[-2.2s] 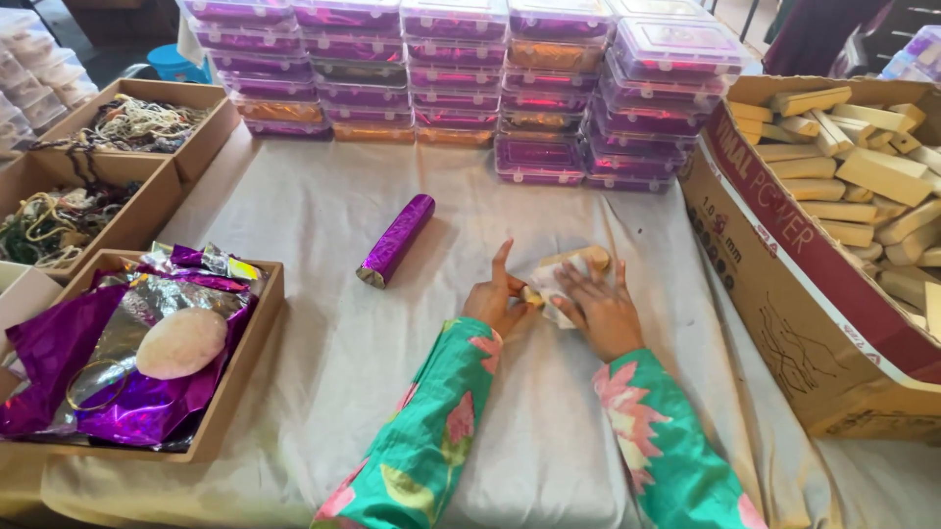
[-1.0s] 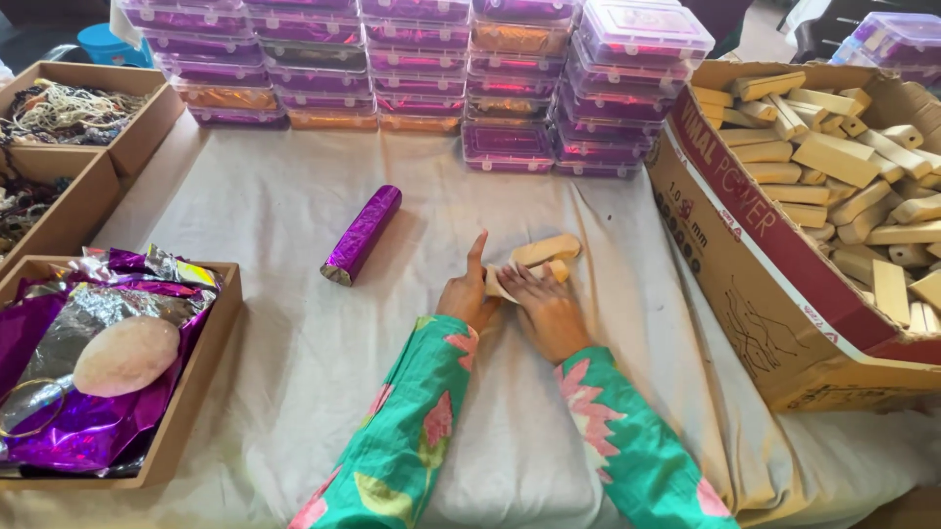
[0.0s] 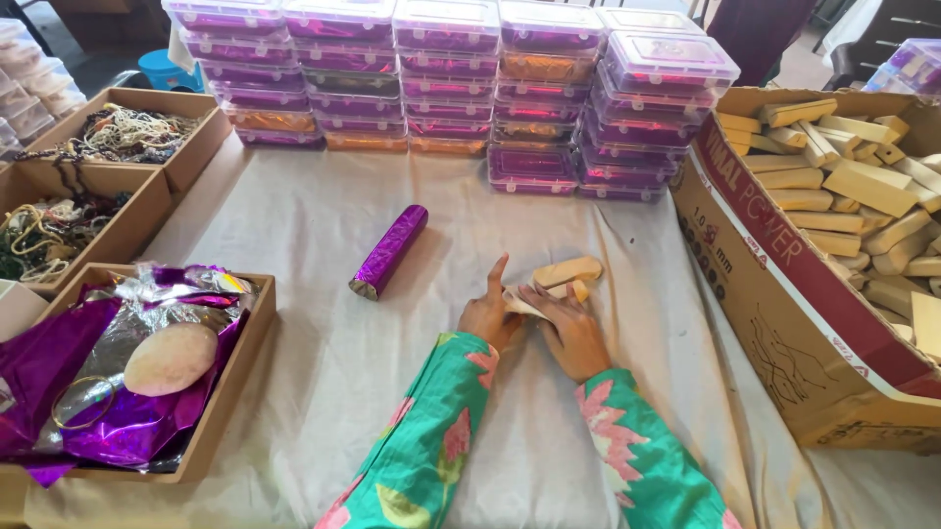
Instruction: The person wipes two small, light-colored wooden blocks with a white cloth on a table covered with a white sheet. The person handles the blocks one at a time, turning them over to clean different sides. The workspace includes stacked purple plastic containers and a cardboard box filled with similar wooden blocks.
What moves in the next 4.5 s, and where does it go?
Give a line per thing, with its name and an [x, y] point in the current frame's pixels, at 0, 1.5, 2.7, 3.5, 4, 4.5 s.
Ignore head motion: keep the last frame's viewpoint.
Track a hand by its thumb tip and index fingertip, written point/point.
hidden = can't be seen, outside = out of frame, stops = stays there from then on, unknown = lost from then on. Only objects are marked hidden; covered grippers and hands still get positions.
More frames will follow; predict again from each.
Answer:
small white cloth: [526, 303] [539, 301] [552, 301] [550, 308] [564, 301] [541, 316]
left hand: [519, 320]/[497, 255] [542, 328]/[520, 300] [533, 327]/[521, 300] stops
right hand: [543, 321]/[523, 287] [560, 317]/[539, 292] [575, 320]/[558, 301] [555, 319]/[548, 296] [583, 311]/[560, 288] [560, 326]/[537, 305]

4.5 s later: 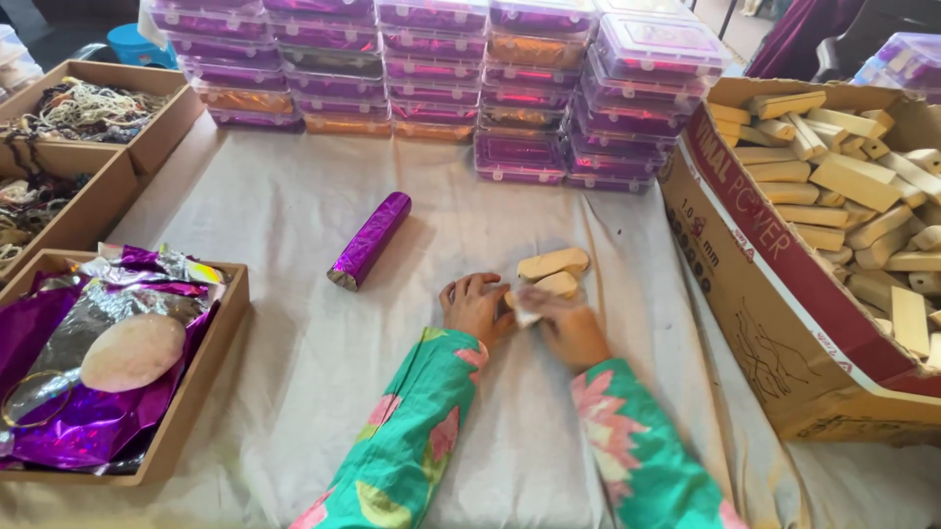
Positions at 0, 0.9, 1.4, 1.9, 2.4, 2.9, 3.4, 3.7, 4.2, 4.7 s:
small white cloth: [526, 309] [549, 297] [549, 300] [551, 296] [522, 310] [541, 304] [525, 310] [546, 295] [539, 304] [517, 313]
right hand: [546, 319]/[523, 297] [567, 308]/[546, 284] [564, 309]/[546, 289] [565, 305]/[545, 284] [541, 319]/[515, 298] [556, 313]/[535, 294] [546, 319]/[524, 298] [564, 305]/[542, 281] [556, 312]/[536, 290] [535, 318]/[513, 299]

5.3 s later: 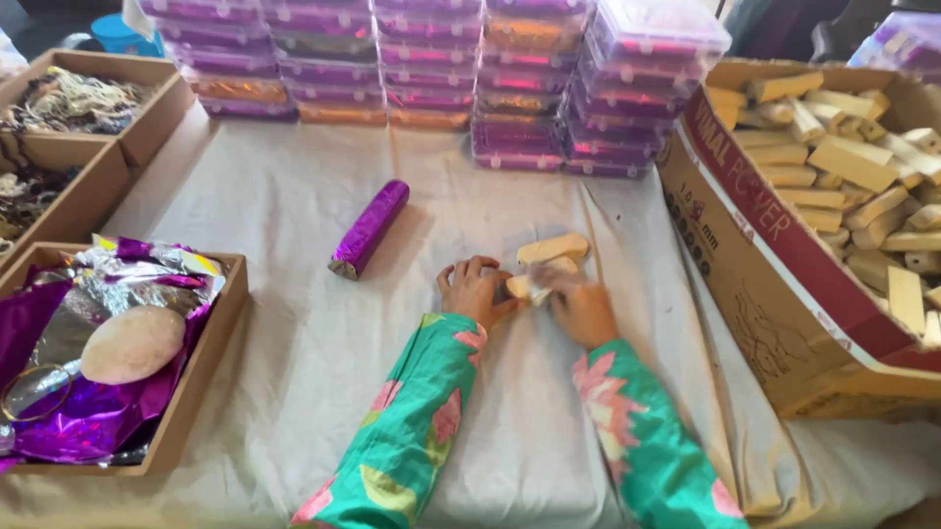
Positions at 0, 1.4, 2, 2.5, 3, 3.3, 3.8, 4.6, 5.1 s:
small white cloth: [540, 288] [526, 301] [555, 274] [547, 286] [538, 290] [556, 278] [560, 277] [559, 270] [517, 290]
left hand: [513, 311]/[508, 281] [519, 302]/[506, 280] [517, 300]/[505, 278] [516, 299]/[506, 277] [515, 301]/[505, 277] [515, 302]/[506, 277] [516, 300]/[507, 277] [511, 296]/[506, 271] [506, 297]/[498, 260]
right hand: [554, 293]/[537, 275] [541, 304]/[520, 288] [569, 282]/[552, 264] [559, 295]/[544, 276] [554, 297]/[535, 278] [568, 283]/[550, 265] [571, 285]/[555, 268] [575, 282]/[560, 255] [536, 300]/[513, 277]

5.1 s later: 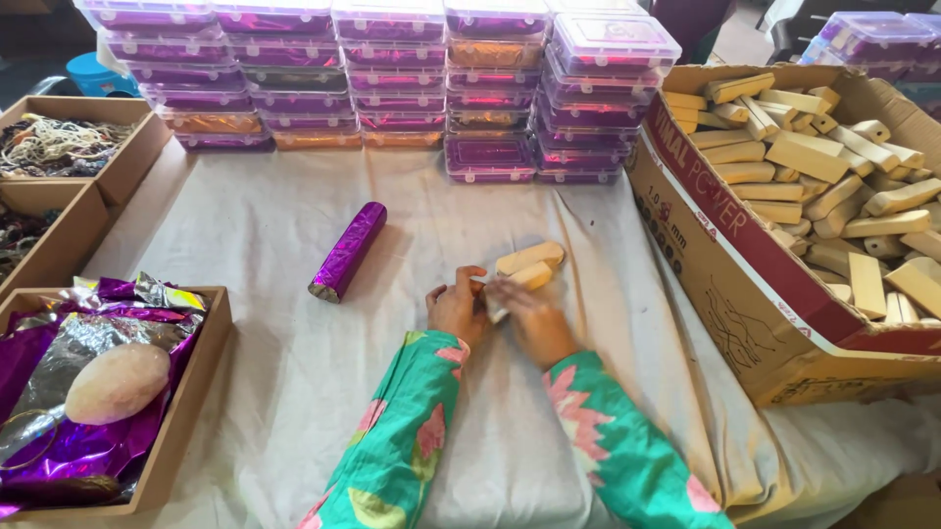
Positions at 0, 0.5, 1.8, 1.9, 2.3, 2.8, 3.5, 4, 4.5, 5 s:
small white cloth: [496, 301] [494, 301] [499, 321] [503, 315] [494, 322] [490, 317] [535, 292] [531, 294] [499, 309] [499, 314]
right hand: [515, 309]/[491, 289] [514, 310]/[489, 293] [515, 323]/[496, 311] [522, 318]/[501, 310] [512, 325]/[491, 312] [504, 326]/[482, 299] [547, 302]/[533, 281] [544, 302]/[527, 279] [522, 317]/[498, 293] [524, 319]/[509, 307]

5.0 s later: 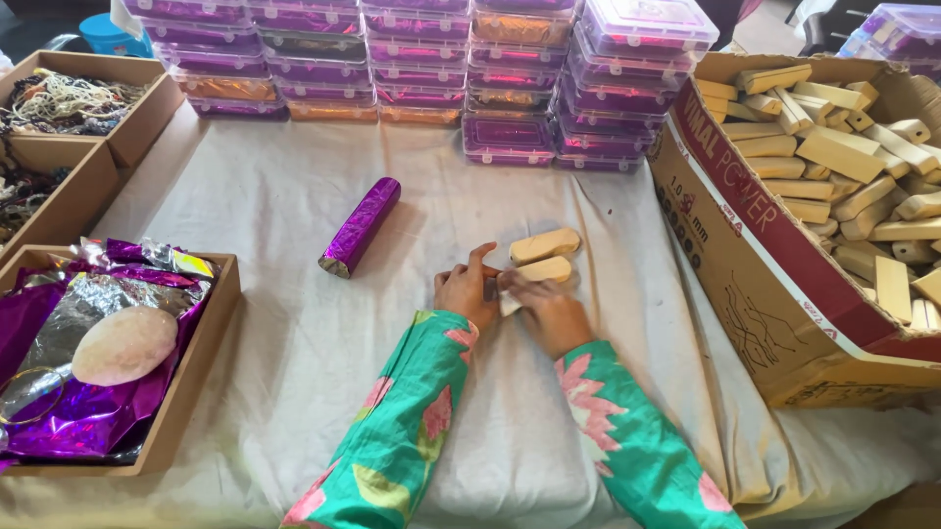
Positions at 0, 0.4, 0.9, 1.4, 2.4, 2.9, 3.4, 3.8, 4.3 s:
small white cloth: [510, 298] [527, 289] [538, 283] [522, 292] [527, 283] [533, 285] [529, 286] [547, 279] [548, 279]
left hand: [504, 306]/[490, 247] [507, 305]/[491, 247] [507, 304]/[493, 248] [507, 305]/[494, 249] [505, 305]/[497, 260] [506, 304]/[501, 271] stops
right hand: [535, 305]/[520, 292] [548, 298]/[530, 276] [556, 292]/[538, 267] [542, 297]/[521, 271] [552, 290]/[530, 265] [556, 292]/[534, 269] [551, 295]/[526, 271] [563, 288]/[544, 263] [568, 289]/[547, 264]

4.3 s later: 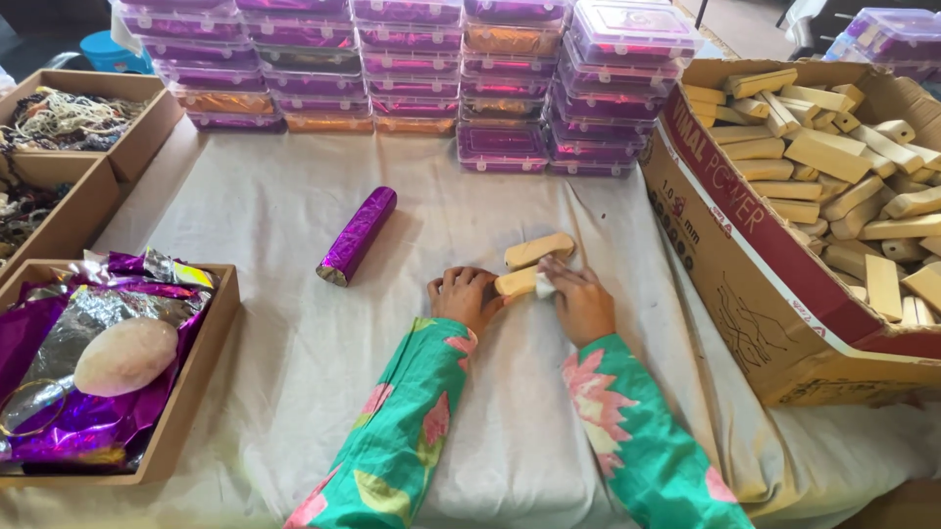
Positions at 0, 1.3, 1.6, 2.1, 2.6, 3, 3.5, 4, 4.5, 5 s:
small white cloth: [544, 282] [538, 283] [506, 295] [504, 290] [502, 296] [537, 277] [543, 275] [544, 277] [549, 279] [538, 284]
left hand: [509, 302]/[494, 279] [506, 301]/[494, 277] [489, 297]/[496, 275] [500, 295]/[489, 257] [497, 302]/[492, 254] [506, 300]/[491, 252] [506, 301]/[492, 254] [506, 301]/[496, 286] [501, 305]/[498, 281] [508, 310]/[494, 253]
right hand: [564, 292]/[543, 267] [552, 295]/[528, 272] [539, 294]/[516, 271] [529, 304]/[502, 282] [529, 307]/[504, 284] [559, 289]/[536, 263] [563, 287]/[542, 259] [568, 287]/[548, 257] [564, 290]/[543, 266] [552, 293]/[528, 270]

